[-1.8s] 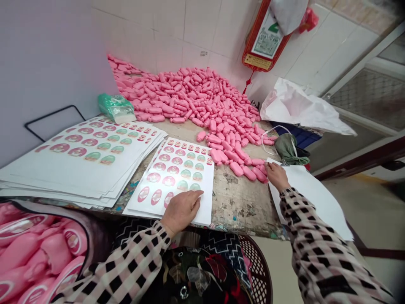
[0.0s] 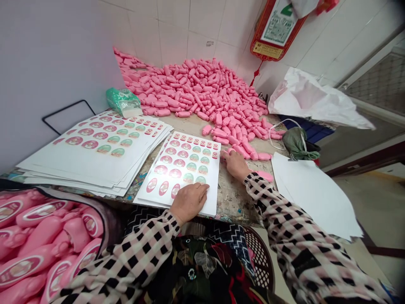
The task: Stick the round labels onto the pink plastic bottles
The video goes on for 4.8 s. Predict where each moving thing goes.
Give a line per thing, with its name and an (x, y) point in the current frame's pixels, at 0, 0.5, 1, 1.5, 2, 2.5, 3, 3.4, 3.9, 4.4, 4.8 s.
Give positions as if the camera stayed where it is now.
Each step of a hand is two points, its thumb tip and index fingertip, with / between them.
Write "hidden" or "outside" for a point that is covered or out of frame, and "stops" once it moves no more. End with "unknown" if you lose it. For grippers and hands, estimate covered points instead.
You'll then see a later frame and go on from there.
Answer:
pink plastic bottle: (225, 155) (224, 161) (222, 168) (218, 180) (208, 190) (190, 194) (193, 196) stops
left hand: (205, 193)/(208, 188) (206, 193)/(208, 189) (206, 193)/(208, 189) (206, 193)/(208, 188) (208, 180)/(207, 180) (199, 200)/(194, 191) (195, 202)/(194, 195) (196, 201)/(196, 194) (193, 203)/(193, 197) stops
right hand: (226, 159)/(221, 153) (221, 163)/(217, 155) (223, 160)/(220, 157) (218, 183)/(219, 179) (211, 194)/(209, 188) (212, 194)/(211, 194) stops

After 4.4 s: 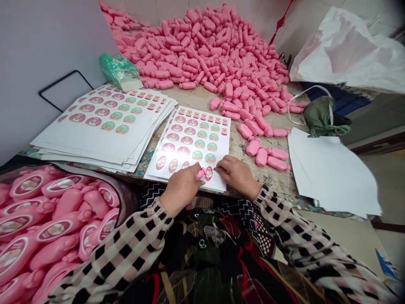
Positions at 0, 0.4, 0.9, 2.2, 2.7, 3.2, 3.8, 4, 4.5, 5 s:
pink plastic bottle: (200, 175) (200, 174) (200, 175) (201, 175) (201, 175) (197, 172) (203, 174) (204, 174) (205, 176) (210, 177)
oval pink label: (208, 173) (208, 173) (208, 173) (207, 174) (207, 174) (220, 171) (205, 178) (205, 178) (206, 179) (211, 180)
left hand: (202, 181)/(201, 173) (202, 182)/(202, 173) (203, 182)/(201, 173) (202, 181)/(202, 170) (203, 181)/(202, 165) (207, 174)/(203, 169) (198, 154)/(213, 161) (200, 154)/(215, 162) (201, 154)/(216, 162) (223, 181)/(219, 171)
right hand: (218, 169)/(218, 170) (218, 169)/(217, 170) (218, 173)/(216, 174) (213, 170)/(217, 173) (213, 171)/(217, 175) (226, 167)/(229, 170) (213, 173)/(216, 176) (213, 173)/(215, 176) (214, 173)/(216, 176) (230, 170)/(232, 171)

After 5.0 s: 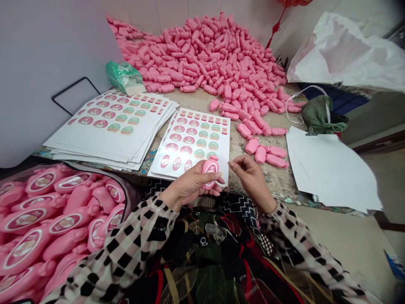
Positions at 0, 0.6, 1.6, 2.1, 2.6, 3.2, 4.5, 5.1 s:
pink plastic bottle: (210, 172) (257, 184) hidden hidden hidden hidden hidden hidden
pink plastic bottle: (260, 155) (260, 155) (259, 150) (260, 147) (210, 175) (192, 172) stops
oval pink label: (211, 173) (257, 188) hidden hidden hidden hidden hidden hidden
left hand: (223, 175)/(219, 167) (236, 206)/(236, 180) (232, 200)/(234, 188) (231, 199)/(234, 188) (217, 165)/(218, 163) (195, 176)/(193, 169) (196, 177)/(190, 163) (195, 177)/(190, 163)
right hand: (229, 166)/(231, 167) (258, 181)/(258, 177) (256, 159)/(261, 156) (258, 152)/(264, 147) (219, 180)/(216, 179) (209, 164)/(210, 165) (208, 166)/(209, 167) (207, 170)/(208, 172)

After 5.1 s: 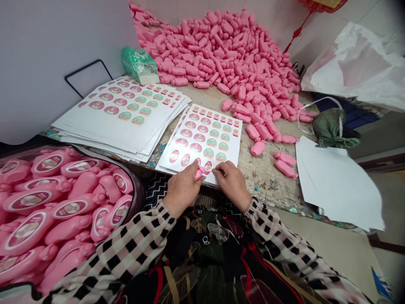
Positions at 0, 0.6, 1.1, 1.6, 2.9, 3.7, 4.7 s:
pink plastic bottle: (199, 173) (199, 173) (198, 174) (200, 174) (205, 177) (210, 179) (238, 210)
oval pink label: (208, 167) (208, 167) (208, 167) (208, 168) (207, 176) (211, 180) (234, 215)
left hand: (203, 176)/(199, 161) (203, 177)/(199, 161) (203, 177)/(199, 161) (202, 177)/(200, 161) (203, 154)/(216, 164) (224, 173)/(220, 169) (251, 240)/(235, 187)
right hand: (215, 170)/(216, 173) (215, 171)/(215, 173) (216, 165)/(216, 168) (212, 166)/(216, 170) (216, 175)/(220, 179) (219, 180)/(219, 181) (241, 219)/(235, 209)

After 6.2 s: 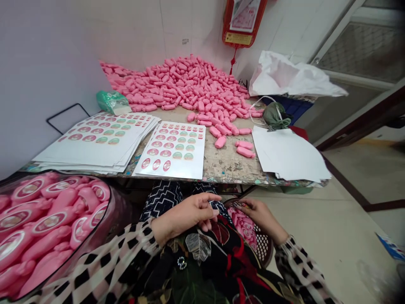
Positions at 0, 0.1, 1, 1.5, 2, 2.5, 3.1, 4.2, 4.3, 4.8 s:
pink plastic bottle: (245, 145) (245, 145) (205, 161) (163, 177) (162, 180) (168, 187) stops
left hand: (219, 211)/(222, 201) (219, 210)/(221, 200) (184, 163)/(199, 171) (171, 175)/(168, 169) (164, 181)/(163, 169) (162, 192)/(171, 175) stops
right hand: (239, 206)/(236, 204) (240, 196)/(237, 197) (215, 165)/(207, 156) (182, 155)/(181, 157) (173, 159)/(176, 161) (173, 159)/(175, 161) (173, 159)/(174, 161) (171, 168)/(172, 171) (171, 168)/(172, 171) (173, 163)/(176, 165)

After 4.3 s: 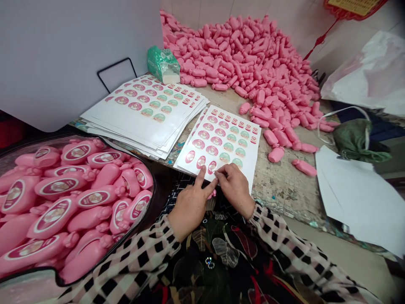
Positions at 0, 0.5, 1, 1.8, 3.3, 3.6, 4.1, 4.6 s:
pink plastic bottle: (211, 193) (213, 192) (214, 190) (214, 189) (214, 187) (214, 185) (243, 190) hidden
oval pink label: (212, 167) (212, 167) (212, 167) (218, 161) (215, 188) (216, 186) (243, 195) hidden
left hand: (203, 197)/(219, 178) (206, 195)/(217, 180) (205, 193)/(219, 175) (206, 193)/(221, 175) (219, 172)/(223, 171) (230, 196)/(224, 177) (240, 211)/(229, 179) (238, 207)/(235, 192)
right hand: (219, 172)/(218, 175) (222, 167)/(222, 169) (219, 166)/(222, 170) (224, 162)/(227, 166) (223, 187)/(225, 189) (232, 184)/(234, 183) (248, 188)/(244, 180) (296, 230)/(301, 236)

